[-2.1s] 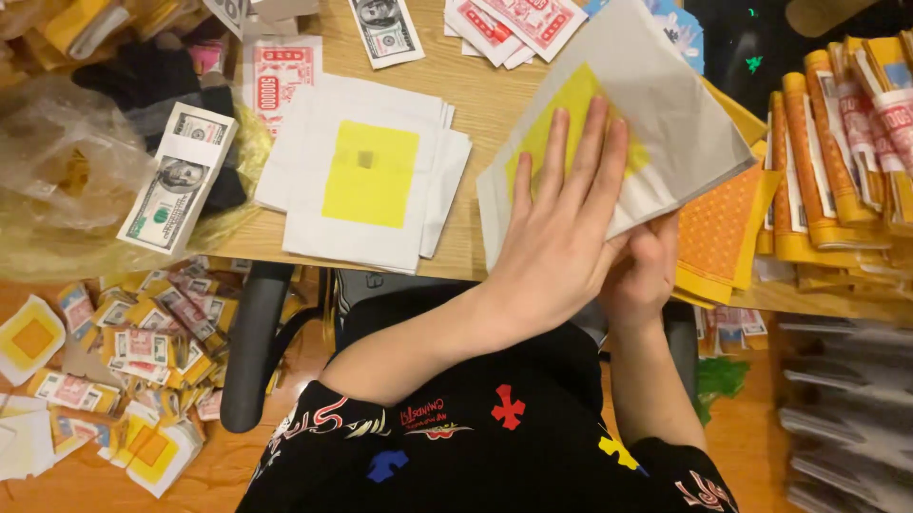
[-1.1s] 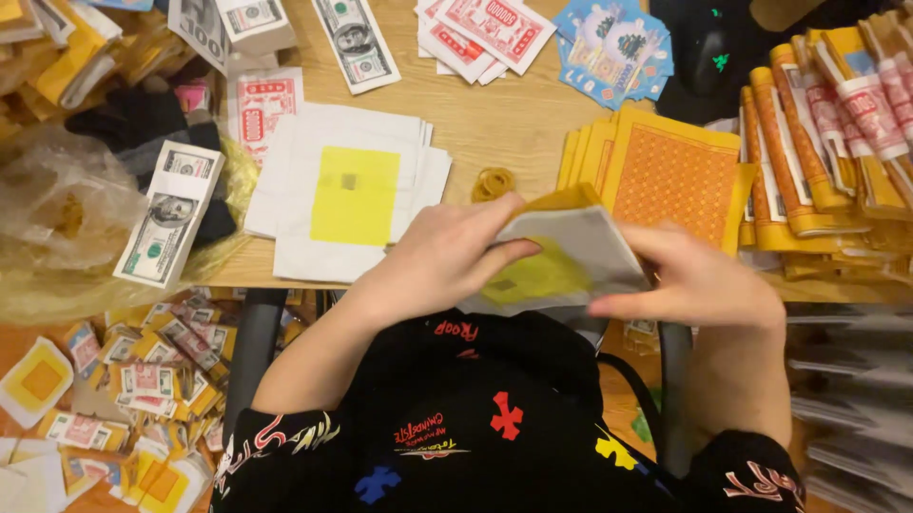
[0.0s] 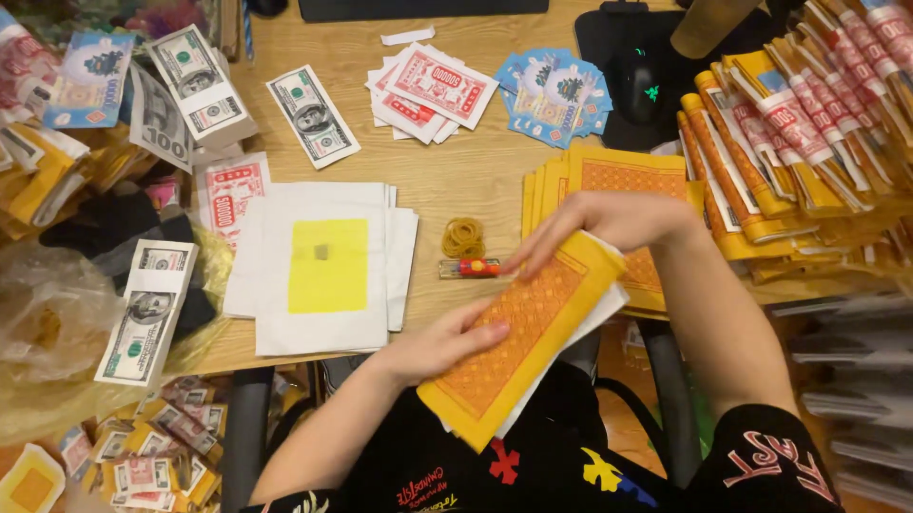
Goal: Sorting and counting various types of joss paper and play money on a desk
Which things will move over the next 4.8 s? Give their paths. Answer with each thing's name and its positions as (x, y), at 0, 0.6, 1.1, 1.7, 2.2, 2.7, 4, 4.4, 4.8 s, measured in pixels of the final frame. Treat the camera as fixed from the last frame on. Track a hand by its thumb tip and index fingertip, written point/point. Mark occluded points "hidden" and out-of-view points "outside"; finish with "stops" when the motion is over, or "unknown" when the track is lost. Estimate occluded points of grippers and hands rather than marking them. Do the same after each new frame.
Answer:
orange and white joss paper sheets: (525, 335) (447, 298) (417, 295) (427, 258) (407, 236) (535, 172) (434, 158) (332, 188) (316, 207)
blue joss banknote: (556, 97) (554, 98) (579, 89) (435, 252) (413, 245) (548, 181) (441, 174) (339, 197) (319, 213)
red and white joss banknote: (444, 84) (444, 84) (444, 84) (444, 84) (444, 84) (444, 84) (444, 84) (444, 84) (425, 80)
left hand: (506, 331)/(524, 296) (434, 297)/(453, 278) (405, 292)/(422, 272) (428, 257)/(427, 227) (379, 238)/(383, 214) (331, 101)/(308, 105) (411, 150)/(412, 120) (333, 186)/(323, 167) (311, 200)/(310, 184)
right hand: (562, 279)/(526, 279) (533, 78)/(569, 72) (591, 70)/(600, 45) (442, 294)/(409, 289) (477, 264)/(455, 213) (533, 191)/(541, 162) (433, 174)/(433, 127) (442, 89)/(432, 66) (440, 121)/(419, 82)

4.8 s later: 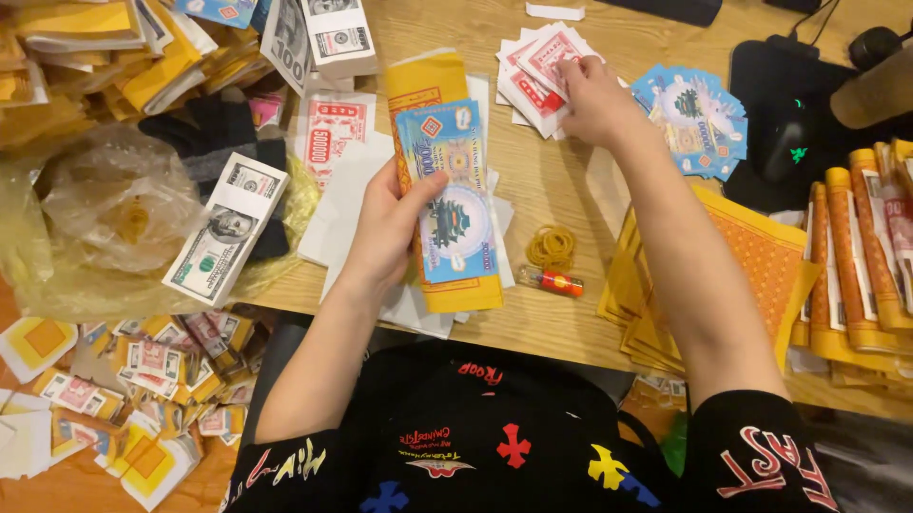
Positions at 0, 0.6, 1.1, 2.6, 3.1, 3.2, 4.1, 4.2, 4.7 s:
orange and white joss paper sheets: (444, 182) (495, 206) (505, 211) (543, 250) (552, 261) (550, 259) (437, 240) (445, 247) (489, 273)
blue joss banknote: (447, 191) (496, 210) (505, 221) (551, 262) (553, 279) (555, 276) (444, 251) (451, 260) (488, 286)
red and white joss banknote: (559, 64) (555, 215) (615, 227) (557, 272) (555, 290) (561, 282) (451, 248) (455, 259) (491, 291)
left hand: (444, 175)/(442, 155) (490, 185)/(504, 155) (487, 193)/(506, 163) (527, 229)/(543, 196) (548, 256)/(529, 231) (540, 254)/(529, 221) (420, 226)/(426, 193) (428, 230)/(434, 200) (478, 252)/(488, 237)
right hand: (569, 117)/(561, 68) (577, 203)/(582, 214) (618, 210)/(613, 220) (515, 309)/(564, 236) (561, 273)/(572, 239) (571, 260)/(567, 228) (570, 250)/(570, 242) (576, 244)/(576, 238) (577, 242)/(575, 239)

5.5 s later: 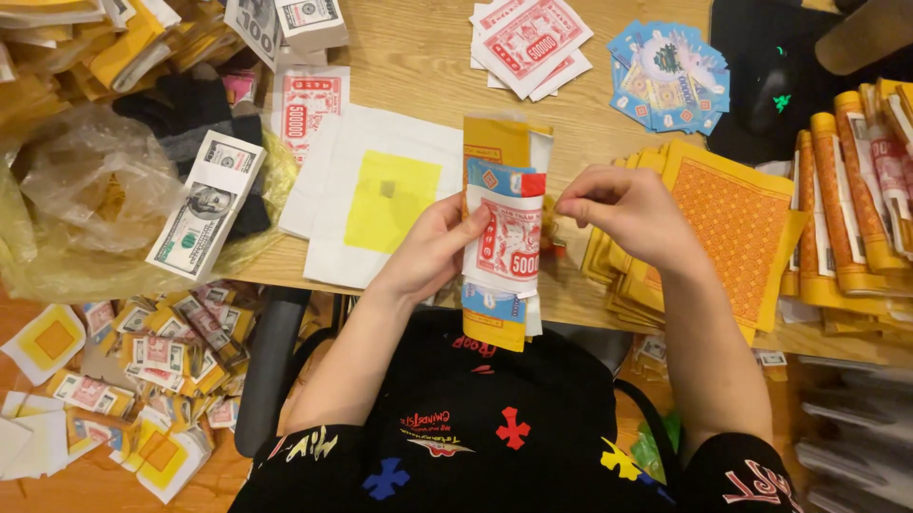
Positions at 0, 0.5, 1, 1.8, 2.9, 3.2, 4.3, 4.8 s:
orange and white joss paper sheets: (504, 231) (537, 272) (575, 194) (528, 154) (328, 249) outside hidden hidden
blue joss banknote: (502, 239) (532, 279) (572, 217) hidden (332, 255) outside hidden hidden
red and white joss banknote: (505, 239) (536, 286) (575, 224) hidden (341, 248) outside hidden hidden
left hand: (490, 204)/(504, 204) (530, 243)/(536, 234) (554, 198)/(517, 157) (543, 203)/(573, 234) (252, 260)/(259, 207) outside (405, 191)/(364, 146) (318, 201)/(290, 170)
right hand: (561, 213)/(561, 210) (609, 276)/(593, 301) (565, 194)/(586, 166) (563, 170)/(568, 162) (354, 266)/(359, 212) (332, 367)/(318, 356) (802, 291)/(811, 284) (755, 267)/(766, 266)

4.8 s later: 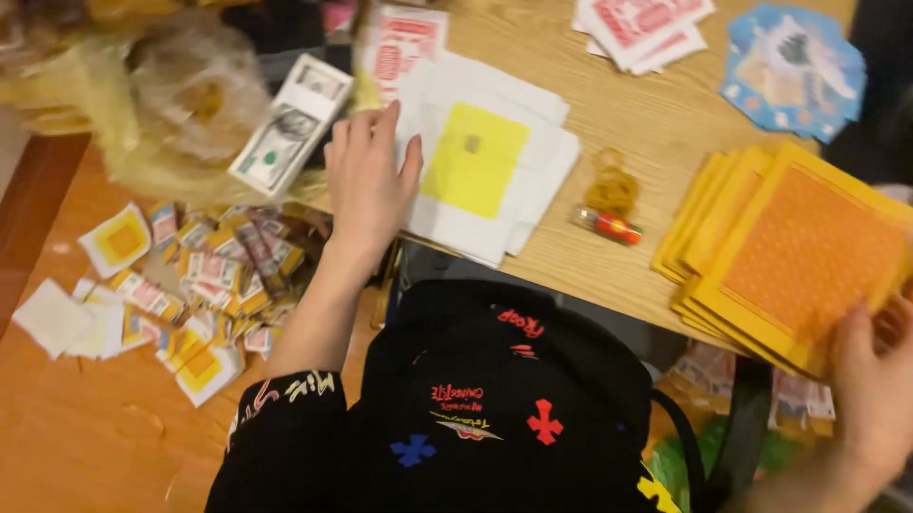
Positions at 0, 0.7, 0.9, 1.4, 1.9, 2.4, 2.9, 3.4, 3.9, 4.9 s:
thick stack of play $100 bills: (292, 124) (392, 155) (509, 183) (531, 165) (540, 161) (534, 163) (506, 149) (528, 137) (562, 154) (458, 226)
white paper money band: (307, 103) (394, 126) (506, 146) (530, 176) (543, 156) (533, 145) (508, 121) (526, 120) (569, 122) hidden
left hand: (412, 140)/(392, 102) (419, 167)/(373, 71) (508, 187)/(499, 129) (506, 151)/(505, 135) (515, 153)/(525, 141) (540, 176)/(540, 158) (495, 118)/(488, 171) (513, 142)/(536, 132) (559, 193)/(563, 145) (460, 225)/(466, 216)
right hand: (864, 305)/(877, 307) (644, 246)/(644, 212) (499, 248)/(531, 154) (513, 238)/(550, 149) (516, 235)/(566, 144) (538, 214)/(557, 153) (523, 231)/(535, 224) (529, 229)/(554, 152) (571, 223)/(600, 127) (444, 209)/(417, 180)

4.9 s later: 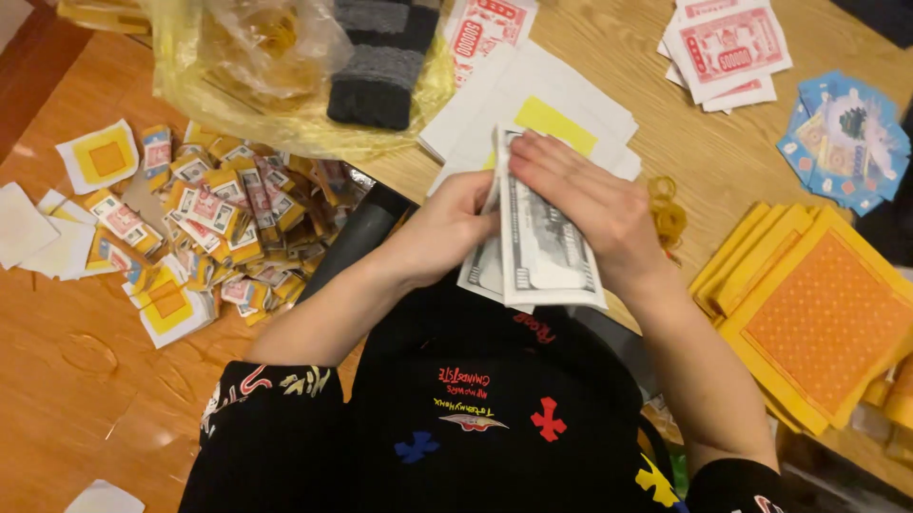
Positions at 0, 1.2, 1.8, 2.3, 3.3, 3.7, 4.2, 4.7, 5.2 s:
thick stack of play $100 bills: (542, 221) (583, 196) (586, 195) (631, 241) (668, 285) (648, 264) (675, 259) (654, 249) (654, 257)
red lighter: hidden hidden (669, 249) (705, 250) (707, 273) (708, 284) (672, 271) hidden hidden
white paper money band: hidden (594, 232) (633, 240) (645, 283) (692, 335) hidden hidden hidden hidden
left hand: (525, 219)/(533, 212) (550, 124)/(659, 163) (572, 129)/(630, 147) (628, 185)/(663, 204) (660, 222)/(712, 253) (651, 197)/(714, 215) (650, 181)/(735, 195) (638, 153)/(727, 195) (636, 161)/(724, 222)
right hand: (540, 201)/(513, 165) (607, 249)/(596, 233) (680, 269)/(683, 248) (677, 275)/(698, 245) (697, 310)/(688, 293) (682, 292)/(689, 271) (653, 284)/(666, 267) (650, 267)/(659, 251) (655, 271)/(654, 259)

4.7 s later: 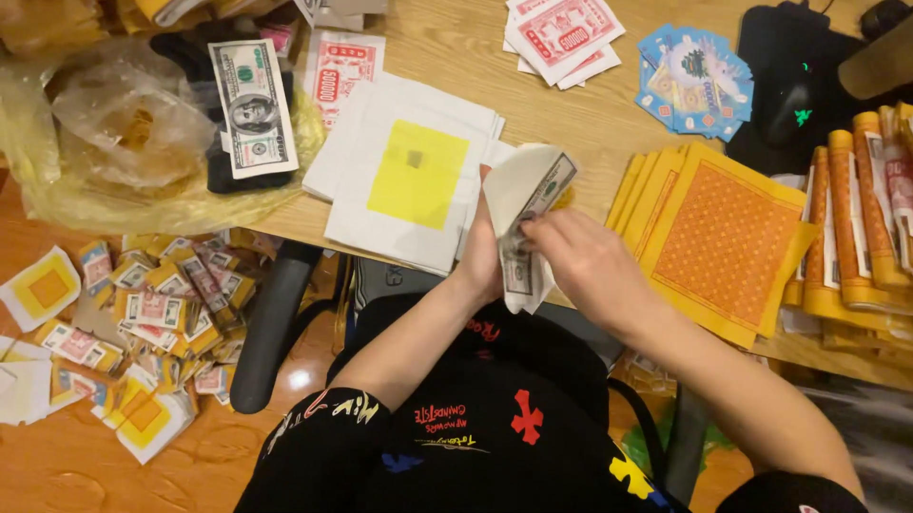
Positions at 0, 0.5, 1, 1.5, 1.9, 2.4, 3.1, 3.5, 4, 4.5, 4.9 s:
thick stack of play $100 bills: (525, 228) (522, 236) (536, 230) (536, 221) (539, 212) (534, 220) (535, 203) (522, 188) (523, 186) (532, 181) (566, 150)
red lighter: hidden hidden hidden (545, 232) hidden hidden hidden (532, 170) (521, 188) (529, 187) (559, 147)
left hand: (481, 150)/(569, 164) (478, 158)/(567, 189) (482, 146)/(550, 189) (507, 131)/(598, 143) (524, 110)/(617, 122) (445, 151)/(511, 154) (432, 169)/(497, 168) (418, 188)/(482, 181) (401, 185)/(464, 173) (455, 132)/(540, 119) (511, 180)/(538, 156)
right hand: (526, 245)/(529, 229) (517, 248)/(517, 238) (529, 251)/(534, 245) (548, 250)/(552, 230) (543, 228)/(549, 221) (543, 225)/(548, 229) (539, 222)/(539, 217) (543, 185)/(542, 172) (518, 209)/(526, 188) (522, 216)/(536, 178) (540, 176)/(566, 143)

